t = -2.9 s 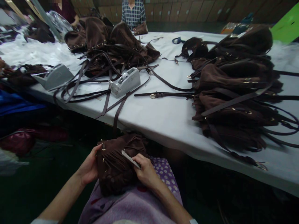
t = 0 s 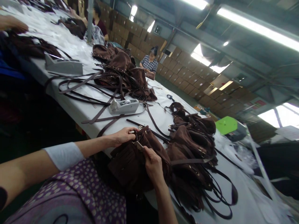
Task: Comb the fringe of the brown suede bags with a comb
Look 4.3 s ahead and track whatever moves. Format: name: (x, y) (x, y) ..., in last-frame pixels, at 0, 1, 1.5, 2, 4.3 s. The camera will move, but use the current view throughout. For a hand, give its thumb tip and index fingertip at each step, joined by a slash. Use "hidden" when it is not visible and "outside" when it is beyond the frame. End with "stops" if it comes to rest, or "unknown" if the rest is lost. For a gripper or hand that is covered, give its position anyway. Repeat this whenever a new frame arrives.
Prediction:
brown suede fringed bag: (135, 161) (139, 138) (138, 143) (138, 142) (133, 156)
white comb: (141, 146) (120, 183) (137, 141) (132, 157) (143, 148)
left hand: (136, 139)/(141, 132) (129, 124)/(128, 121) (129, 129)/(129, 125) (128, 127)/(128, 125) (158, 129)/(153, 127)
right hand: (145, 152)/(140, 148) (125, 178)/(119, 173) (143, 144)/(136, 138) (133, 159)/(127, 154) (147, 156)/(138, 145)

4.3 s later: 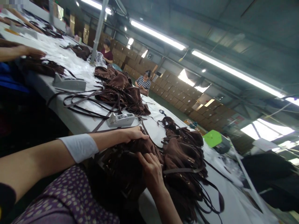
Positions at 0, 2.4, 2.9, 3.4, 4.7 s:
brown suede fringed bag: (131, 162) (133, 159) (133, 158) (144, 143) (132, 151)
white comb: (139, 155) (153, 154) (144, 162) hidden (118, 175)
left hand: (152, 138)/(148, 137) (150, 135)/(148, 135) (149, 135)/(147, 137) (145, 123)/(144, 124) (140, 127)/(139, 128)
right hand: (142, 162)/(135, 152) (159, 161)/(153, 151) (142, 166)/(138, 159) unknown

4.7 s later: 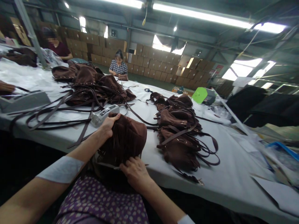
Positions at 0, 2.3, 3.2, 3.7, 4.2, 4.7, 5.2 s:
brown suede fringed bag: (124, 140) hidden (131, 134) (130, 136) (126, 132) (126, 132) (135, 145)
white comb: (119, 167) (177, 137) (126, 180) (140, 151) (112, 199) (144, 134) (149, 141)
right hand: (125, 169)/(122, 167) (179, 141)/(177, 134) (136, 181)/(126, 177) (141, 153)/(138, 148) (124, 193)/(116, 190) (149, 137)/(145, 133) (156, 144)/(150, 138)

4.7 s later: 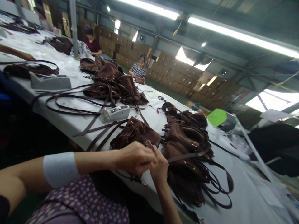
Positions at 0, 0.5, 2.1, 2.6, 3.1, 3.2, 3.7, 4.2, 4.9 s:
brown suede fringed bag: (135, 138) (137, 154) (138, 135) (135, 140) (136, 155) (138, 147) (141, 139) (137, 147) (143, 149)
white comb: (149, 146) (152, 153) (154, 186) (142, 181) (153, 142) (147, 160) (142, 175) (118, 192) (138, 162)
left hand: (150, 163)/(152, 165) (153, 138)/(149, 137) (155, 123)/(149, 123) (159, 114)/(151, 120) (169, 128)/(157, 130) (168, 127)/(156, 129) (162, 125)/(155, 127) (159, 126)/(153, 129) (163, 131)/(160, 128)
right hand: (154, 151)/(150, 144) (159, 159)/(154, 151) (164, 190)/(157, 177) (139, 189)/(133, 182) (161, 153)/(153, 143) (150, 163)/(142, 153) (146, 178)/(137, 170) (119, 197)/(114, 191) (142, 170)/(135, 163)

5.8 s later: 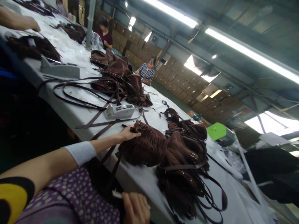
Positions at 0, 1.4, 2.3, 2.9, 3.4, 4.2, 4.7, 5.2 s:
brown suede fringed bag: (144, 145) (142, 135) (144, 144) (145, 142) (144, 141) (144, 136) (142, 142) (142, 144)
white comb: (125, 198) (104, 180) (122, 172) (144, 148) (138, 160) (143, 146) (121, 166) (117, 175)
left hand: (141, 134)/(140, 130) (138, 124)/(138, 124) (142, 126)/(141, 126) (143, 129)/(143, 128) (140, 127)/(141, 126) (144, 126)/(143, 127) (141, 126)/(141, 127) (137, 130)/(138, 127)
right hand: (129, 200)/(123, 193) (118, 179)/(114, 174) (124, 177)/(119, 174) (139, 145)/(136, 142) (134, 159)/(128, 157) (146, 151)/(142, 147) (124, 170)/(117, 167) (120, 178)/(116, 179)

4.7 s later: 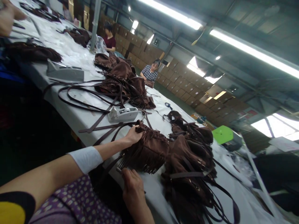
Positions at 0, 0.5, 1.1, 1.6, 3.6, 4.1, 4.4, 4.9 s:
brown suede fringed bag: (147, 148) (146, 150) (148, 146) (153, 164) hidden (142, 140) (144, 137) (137, 153)
white comb: (124, 174) (121, 184) (144, 165) (137, 179) hidden hidden hidden hidden
left hand: (145, 131)/(145, 132) (141, 134)/(142, 131) (149, 138)/(150, 135) (160, 137)/(157, 135) unknown
right hand: (128, 179)/(121, 175) (124, 188)/(119, 189) (149, 169)/(145, 164) (133, 184)/(129, 178) unknown

